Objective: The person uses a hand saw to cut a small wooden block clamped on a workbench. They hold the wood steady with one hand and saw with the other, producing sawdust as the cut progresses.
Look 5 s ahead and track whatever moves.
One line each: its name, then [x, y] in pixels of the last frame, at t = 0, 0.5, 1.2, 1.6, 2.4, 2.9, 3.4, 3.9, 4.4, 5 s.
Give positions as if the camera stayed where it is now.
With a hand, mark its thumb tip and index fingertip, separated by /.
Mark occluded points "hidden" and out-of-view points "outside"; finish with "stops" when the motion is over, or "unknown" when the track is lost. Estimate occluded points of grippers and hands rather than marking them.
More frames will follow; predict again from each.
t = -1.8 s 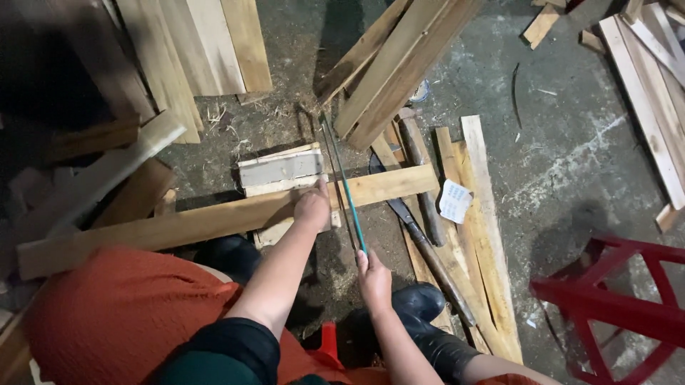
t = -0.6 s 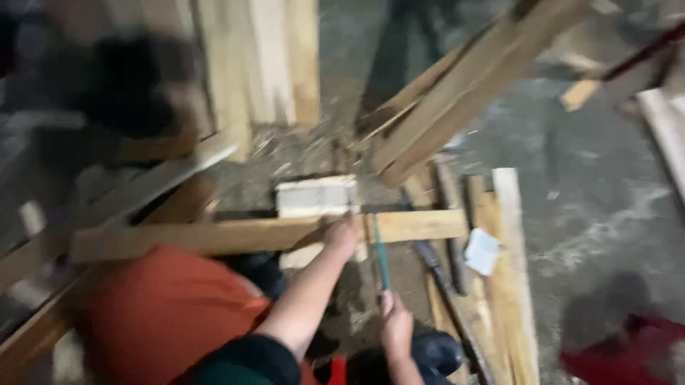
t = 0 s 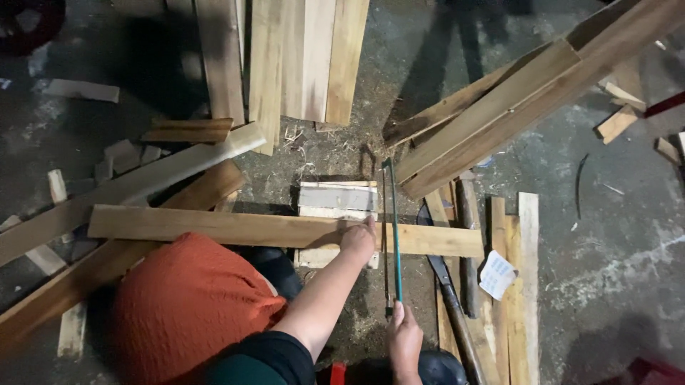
teal-framed hacksaw: [393, 237] [393, 227] [393, 225] [390, 238] [392, 202] [394, 254] [395, 248] [389, 251] [392, 238] [393, 235]
left hand: [358, 246]/[370, 216] [370, 225]/[366, 225] [364, 247]/[372, 220] [352, 255]/[370, 220] [366, 247]/[370, 227] [355, 243]/[367, 226] [362, 241]/[362, 231] [361, 241]/[370, 217] [362, 237]/[368, 229] [369, 239]/[376, 221]
right hand: [398, 305]/[392, 313] [399, 294]/[391, 299] [396, 290]/[393, 289] [394, 307]/[387, 317] [394, 263]/[390, 267] [404, 330]/[395, 333] [398, 318]/[399, 321] [393, 325]/[394, 321] [397, 309]/[393, 316] [395, 304]/[396, 299]

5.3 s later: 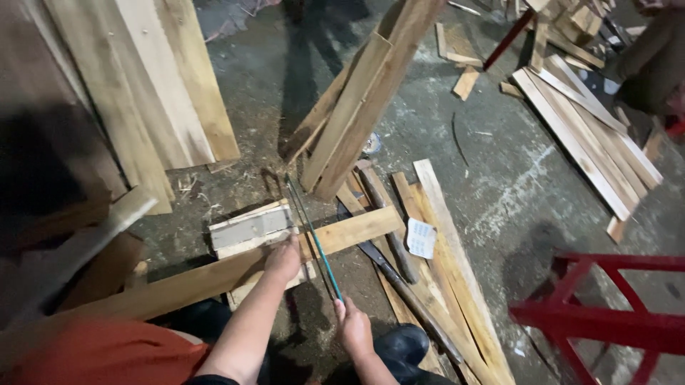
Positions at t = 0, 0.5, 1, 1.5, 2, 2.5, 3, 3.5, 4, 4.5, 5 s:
teal-framed hacksaw: [314, 240] [312, 241] [313, 240] [314, 244] [312, 245] [312, 242] [312, 242] [312, 243] [311, 244] [317, 246] [302, 221]
long narrow wooden plank: [209, 280] [210, 277] [216, 276] [210, 280] [205, 283] [209, 280] [208, 281] [208, 280] [212, 277] [224, 283] [229, 290]
left hand: [294, 244]/[292, 228] [287, 249]/[292, 231] [285, 257]/[291, 229] [286, 261]/[289, 231] [281, 271]/[288, 233] [281, 270]/[289, 232] [286, 266]/[288, 232] [283, 268]/[289, 233] [283, 266]/[288, 232] [287, 265]/[289, 239] [291, 248]/[288, 259]
right hand: [337, 302]/[339, 300] [336, 302]/[336, 299] [338, 302]/[341, 310] [336, 306]/[340, 314] [334, 308]/[336, 303] [333, 307]/[334, 304] [334, 306]/[335, 302] [333, 307]/[336, 300] [332, 305]/[334, 299] [345, 311]/[347, 314] [333, 286]/[327, 282]

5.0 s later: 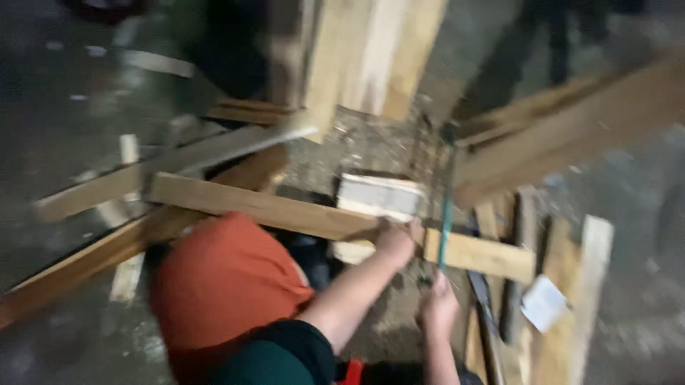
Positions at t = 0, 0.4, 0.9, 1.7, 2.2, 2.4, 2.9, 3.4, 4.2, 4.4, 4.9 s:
teal-framed hacksaw: [443, 203] [439, 240] [456, 215] [444, 237] [450, 211] [440, 254] [435, 210] [439, 211] [438, 213] [436, 224] [435, 226]
long narrow wooden plank: [342, 224] [330, 224] [351, 229] [337, 235] [335, 240] [332, 234] [329, 231] [332, 232] stops
left hand: [415, 221]/[403, 228] [407, 239]/[411, 227] [421, 244]/[427, 225] [398, 257]/[416, 230] [406, 255]/[413, 237] [399, 249]/[411, 230] [399, 247]/[402, 231] [396, 257]/[410, 226] [393, 259]/[413, 228] stops
right hand: [441, 281]/[432, 272] [436, 320]/[430, 320] [445, 280]/[438, 283] [438, 313]/[428, 311] [443, 285]/[435, 280] [434, 336]/[422, 342] [427, 281]/[421, 282] [429, 280]/[422, 279] [428, 282]/[420, 286] [427, 296]/[422, 294] [426, 299]/[423, 296]

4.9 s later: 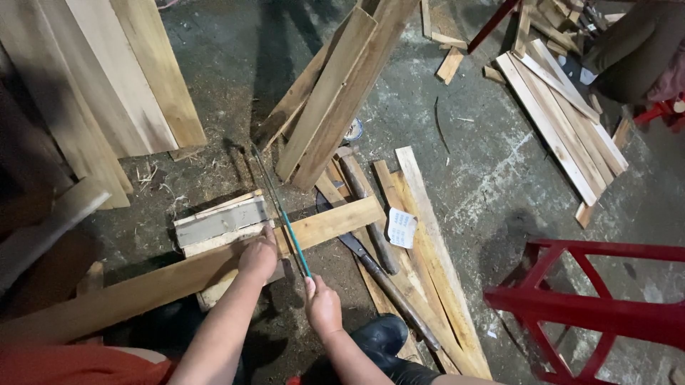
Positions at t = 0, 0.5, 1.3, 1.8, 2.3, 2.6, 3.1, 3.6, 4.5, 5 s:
teal-framed hacksaw: [283, 214] [288, 227] [292, 233] [287, 227] [291, 215] [285, 207] [294, 235] [293, 223] [285, 206] [296, 232]
left hand: [261, 266]/[266, 224] [292, 119]/[274, 146] [298, 123]/[281, 142] [292, 141]/[278, 175] [268, 223]/[256, 220] [274, 246]/[263, 240] [271, 246]/[263, 240] [259, 244]/[266, 244] [268, 247]/[262, 244] [261, 240]/[264, 244]
right hand: [308, 279]/[308, 278] [309, 280]/[307, 286] [309, 280]/[308, 286] [307, 276]/[307, 274] [312, 268]/[317, 271] [312, 269]/[310, 269] [325, 304]/[324, 307] [320, 285]/[318, 287] [307, 266]/[306, 270] [325, 299]/[322, 302]

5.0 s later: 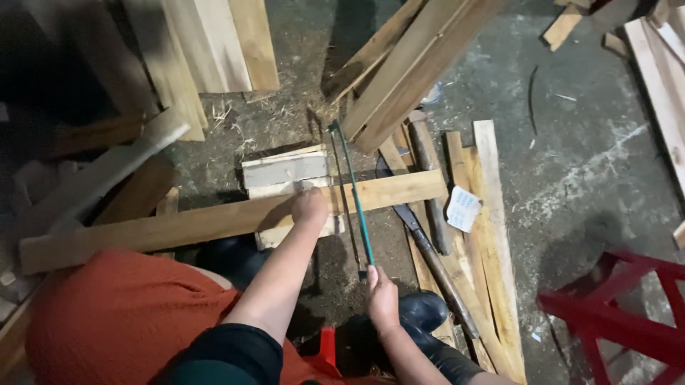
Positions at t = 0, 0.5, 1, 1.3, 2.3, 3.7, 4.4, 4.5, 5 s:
teal-framed hacksaw: [352, 197] [346, 153] [353, 170] [351, 170] [353, 171] [357, 186] [351, 200] [348, 184] [353, 203]
long narrow wooden plank: [241, 217] [242, 212] [249, 205] [249, 204] [253, 206] [247, 210] [244, 220] stops
right hand: [371, 268]/[366, 270] [358, 218]/[355, 225] [365, 239]/[363, 246] [365, 239]/[364, 243] [367, 241]/[366, 245] [372, 256]/[373, 264] [370, 276]/[366, 275] [362, 256]/[358, 254] [369, 279]/[364, 285]

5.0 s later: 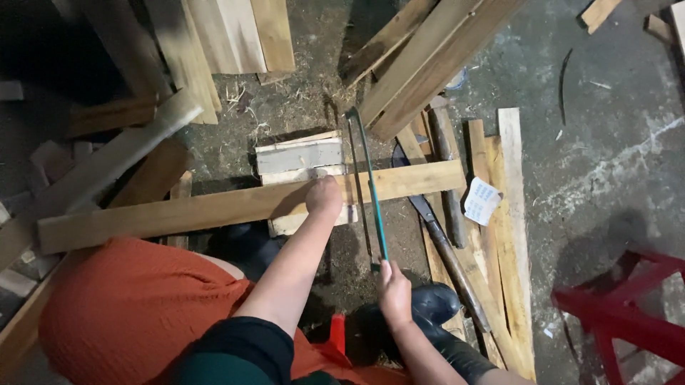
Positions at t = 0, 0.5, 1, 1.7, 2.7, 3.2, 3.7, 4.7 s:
teal-framed hacksaw: [369, 186] [372, 177] [361, 138] [363, 136] [371, 183] [408, 201] [405, 199] [395, 204]
long narrow wooden plank: [257, 203] [260, 200] [255, 199] [252, 198] [257, 195] [256, 189] [272, 179] [261, 203]
left hand: [326, 187]/[332, 189] [333, 186]/[334, 189] [329, 185]/[331, 189] [331, 183]/[331, 187] [329, 189]/[333, 180] [343, 175]/[346, 171] [346, 173]/[340, 175] [329, 205]/[341, 176]
right hand: [384, 264]/[378, 270] [386, 255]/[381, 254] [373, 210]/[369, 215] [375, 208]/[370, 209] [384, 255]/[383, 268] [414, 295]/[411, 292] [413, 291]/[408, 283] [410, 289]/[410, 281]

